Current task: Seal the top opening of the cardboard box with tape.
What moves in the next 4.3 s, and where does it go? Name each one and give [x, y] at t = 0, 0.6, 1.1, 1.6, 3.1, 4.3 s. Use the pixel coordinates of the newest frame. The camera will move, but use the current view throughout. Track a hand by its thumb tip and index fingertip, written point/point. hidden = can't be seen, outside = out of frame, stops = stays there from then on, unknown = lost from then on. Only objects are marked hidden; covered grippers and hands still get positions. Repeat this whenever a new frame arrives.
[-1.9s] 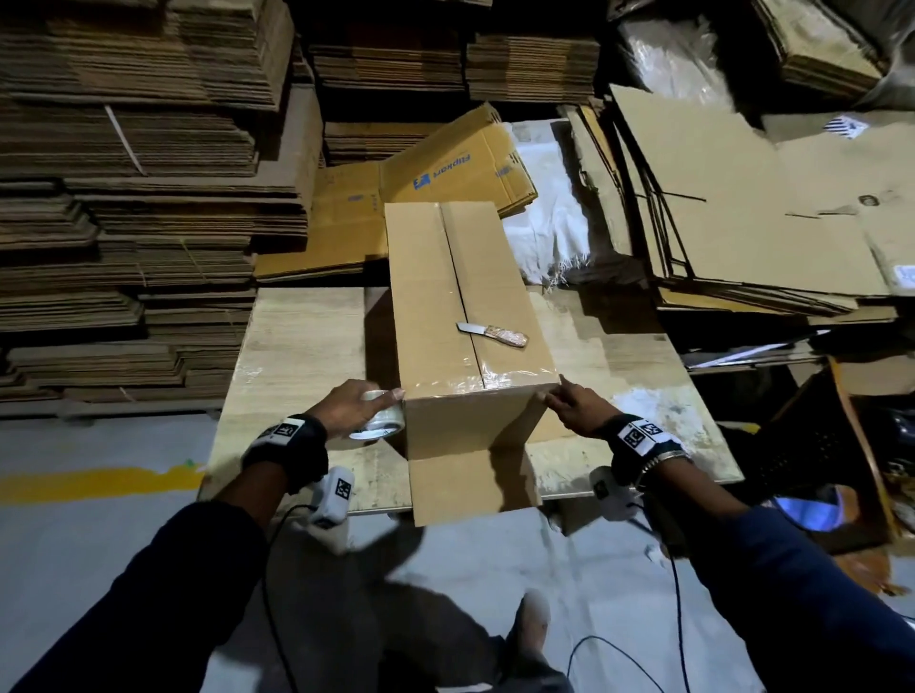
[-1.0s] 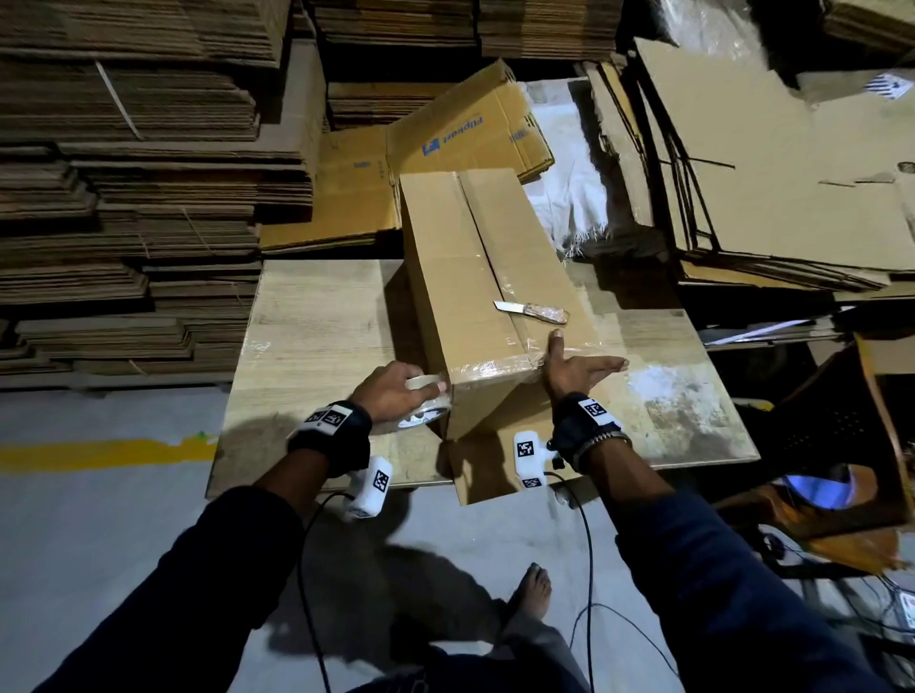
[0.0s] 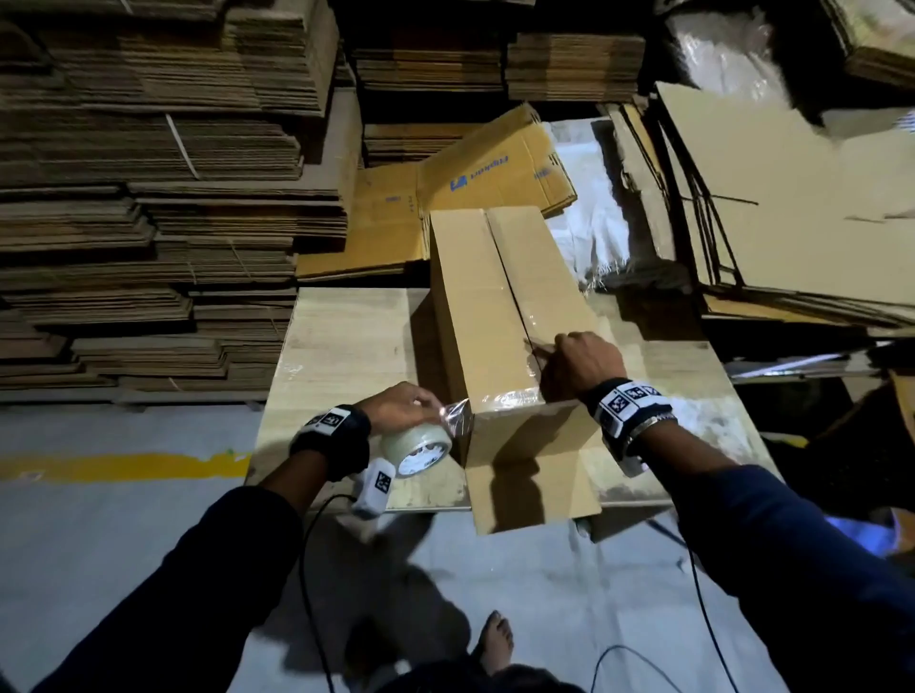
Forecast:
roll of clear tape: [419, 446] [414, 444] [414, 441] [416, 439] [406, 441] [448, 400]
small knife: [545, 350] [440, 431] [435, 422] hidden [463, 383] [601, 355]
left hand: [445, 412]/[445, 419] [440, 415]/[442, 423] [446, 417]/[445, 422] [445, 415]/[444, 423] [427, 412]/[428, 417] [455, 384]/[448, 373]
right hand: [553, 362]/[563, 355] [452, 456]/[466, 442] [449, 439]/[459, 434] [437, 438]/[454, 439] [462, 427]/[485, 381] [598, 379]/[608, 366]

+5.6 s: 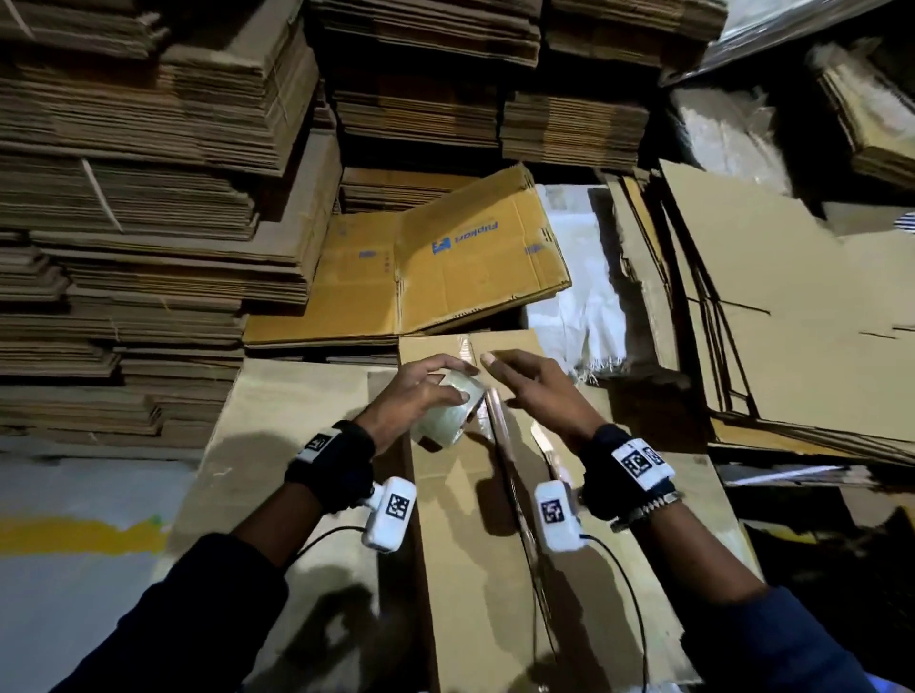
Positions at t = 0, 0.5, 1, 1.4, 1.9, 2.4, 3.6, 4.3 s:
roll of clear tape: [446, 410] [446, 373] [443, 341] [366, 328] [364, 333] [375, 347] [377, 350] [377, 359]
left hand: [463, 395]/[470, 374] [469, 360]/[478, 335] [466, 342]/[462, 329] [412, 318]/[390, 320] [405, 316]/[378, 318] [410, 328]/[388, 336] [408, 328]/[388, 336] [396, 343]/[380, 336]
right hand: [484, 361]/[480, 364] [478, 342]/[480, 335] [481, 338]/[482, 336] [543, 322]/[542, 318] [547, 317]/[548, 321] [537, 341]/[534, 337] [472, 333]/[517, 325] [482, 333]/[514, 344]

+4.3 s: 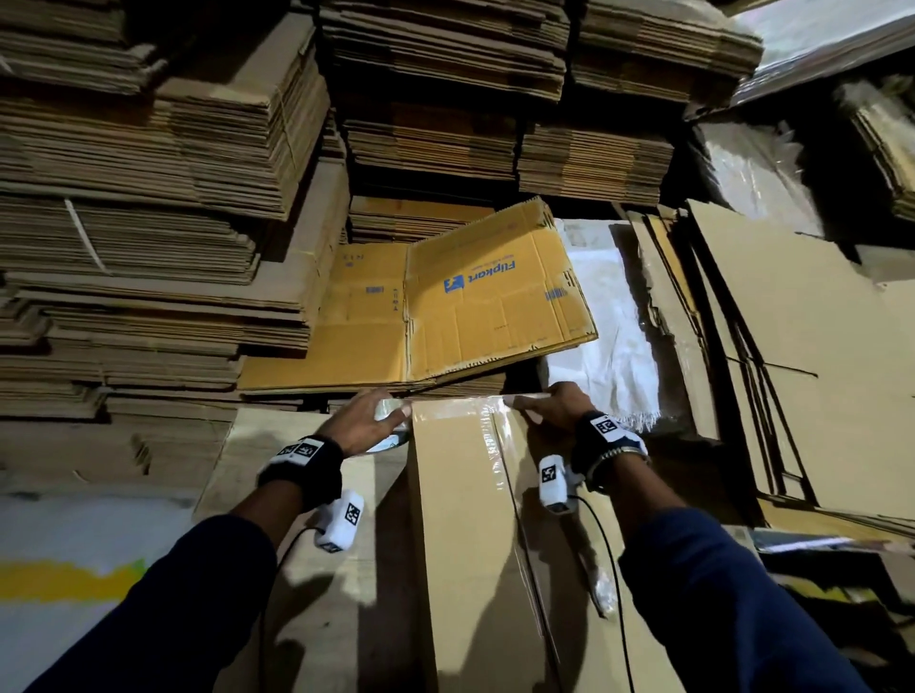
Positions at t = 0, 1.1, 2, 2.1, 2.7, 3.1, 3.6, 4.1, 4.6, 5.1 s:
brown cardboard box: [522, 550] [522, 550] [522, 550] [522, 550] [522, 550] [522, 550] [522, 550] [522, 550] [522, 550] [516, 585]
roll of clear tape: [386, 426] [386, 430] [389, 431] [393, 427] [377, 440] [345, 436] [350, 443] [346, 435] [338, 452] [335, 455]
small knife: [592, 569] hidden [534, 482] [508, 451] [440, 400] [432, 420] [412, 441] hidden hidden hidden
left hand: [409, 410]/[390, 397] [414, 411]/[392, 422] [415, 414]/[396, 418] [416, 413]/[389, 412] [404, 423]/[389, 420] [387, 421]/[393, 419] [394, 421]/[389, 426] [387, 416]/[380, 422] [359, 421]/[359, 427] [362, 420]/[344, 426]
right hand: [505, 401]/[539, 410] [439, 403]/[440, 389] [533, 495]/[545, 510] [506, 470]/[508, 465] [413, 422]/[436, 412] [411, 441]/[417, 432] [404, 455]/[409, 438] [383, 474]/[405, 458] [414, 393]/[464, 399] [417, 421]/[450, 401]

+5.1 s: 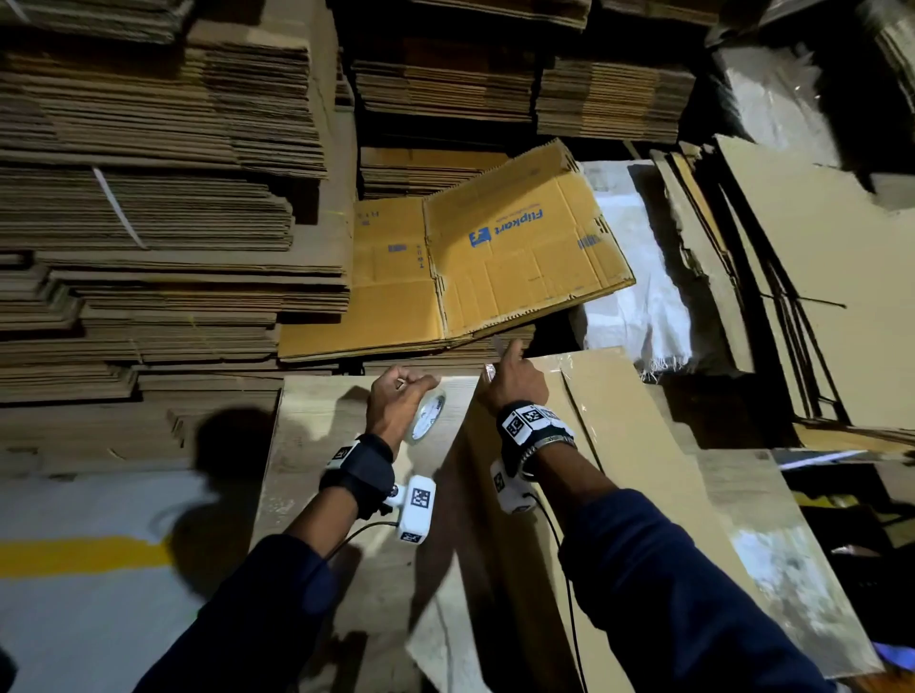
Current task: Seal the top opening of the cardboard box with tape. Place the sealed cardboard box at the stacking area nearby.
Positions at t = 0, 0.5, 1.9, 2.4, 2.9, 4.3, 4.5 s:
brown cardboard box: [600, 514] [611, 551] [611, 551] [611, 551] [619, 555] [802, 570] [788, 568]
roll of clear tape: [422, 413] [558, 398] [807, 600] [803, 619] stops
left hand: [436, 378]/[419, 385] [565, 359]/[558, 354] [844, 631]/[834, 606] [825, 496]/[798, 457] [596, 465]/[529, 428] [767, 496]/[575, 437] [734, 488]/[588, 449]
right hand: [485, 376]/[514, 354] [555, 396]/[576, 381] [821, 617]/[825, 621] [783, 501]/[784, 504] [626, 449]/[650, 410] outside/[854, 388] outside/[839, 417]

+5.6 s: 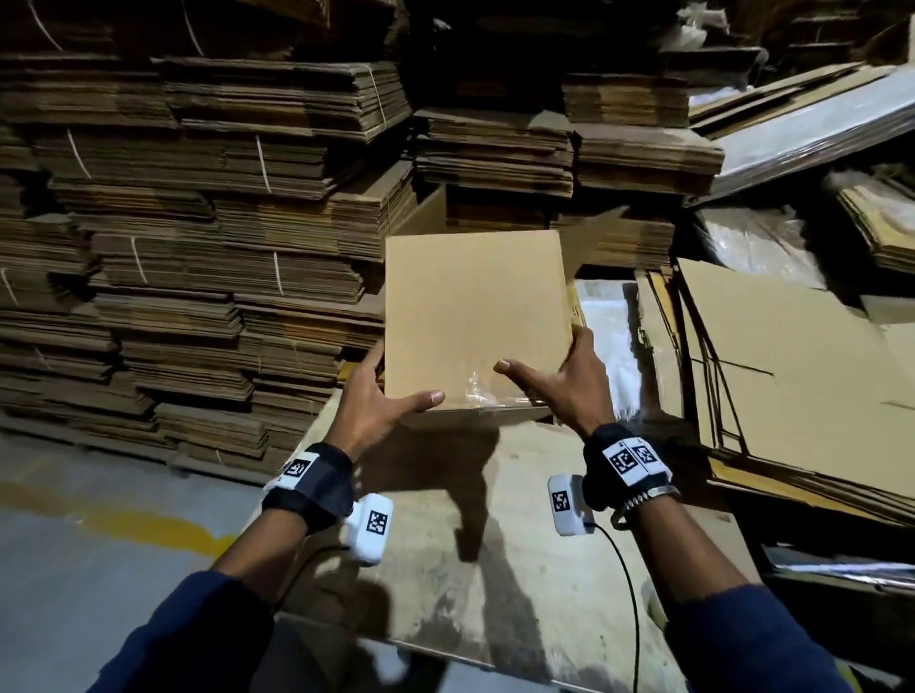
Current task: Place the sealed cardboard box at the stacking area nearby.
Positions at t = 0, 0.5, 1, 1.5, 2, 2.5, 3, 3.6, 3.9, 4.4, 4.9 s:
brown cardboard box: [479, 317] [479, 445] [480, 444] [457, 443] [459, 439] [447, 435] [447, 439] [456, 446] [453, 449] [454, 427] [480, 443]
left hand: [439, 399]/[403, 345] [427, 508]/[400, 504] [456, 496]/[425, 438] [371, 477]/[366, 439] [404, 436]/[389, 433] [405, 379]/[390, 369] [406, 377]/[394, 370] [406, 374]/[394, 367] [386, 383]/[368, 380] [395, 362]/[376, 337] [468, 468]/[447, 433]
right hand: [501, 364]/[558, 333] [526, 504]/[545, 509] [518, 480]/[545, 502] [513, 472]/[520, 463] [522, 445]/[530, 443] [494, 389]/[502, 371] [459, 324]/[486, 318] [485, 332]/[488, 336] [485, 368]/[489, 355] [498, 385]/[512, 360] [575, 467]/[600, 449]

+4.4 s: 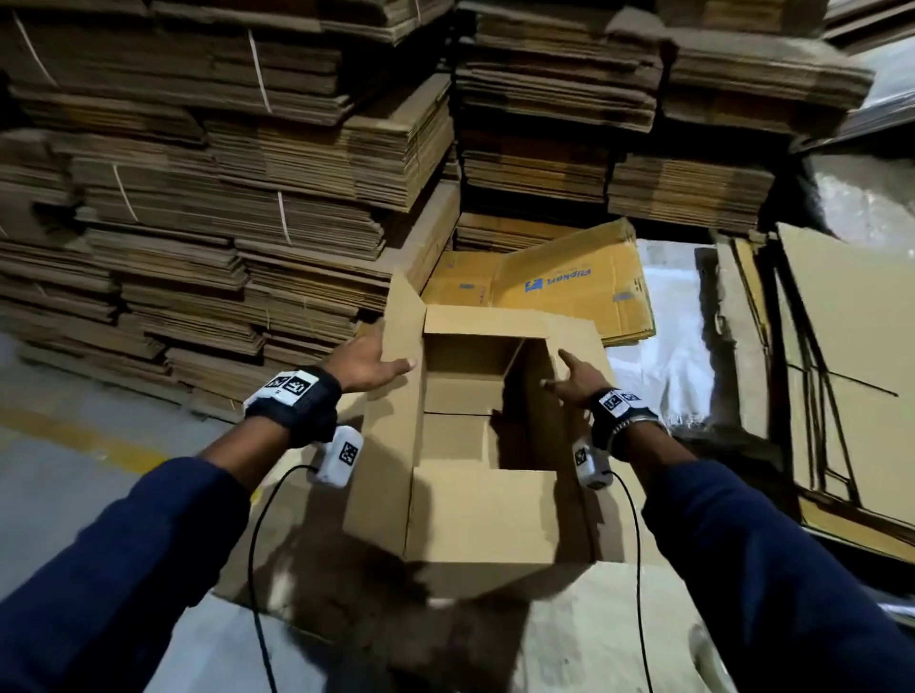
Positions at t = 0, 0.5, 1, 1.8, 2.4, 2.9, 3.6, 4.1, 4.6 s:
brown cardboard box: [486, 436] [527, 480] [527, 502] [501, 469] [395, 491] [132, 454] [43, 374] [161, 472] [195, 495]
left hand: [417, 360]/[395, 321] [503, 504]/[478, 451] [509, 524]/[475, 463] [485, 503]/[395, 451] [406, 534]/[342, 483] [169, 496]/[147, 455] [41, 440]/[40, 402] [139, 526]/[139, 481] [169, 549]/[162, 518]
right hand: [542, 383]/[561, 350] [635, 503]/[666, 478] [654, 467]/[643, 458] [532, 519]/[564, 511] [451, 548]/[492, 534] [198, 508]/[262, 498] [82, 450]/[160, 446] [166, 532]/[194, 537] [194, 546]/[231, 549]

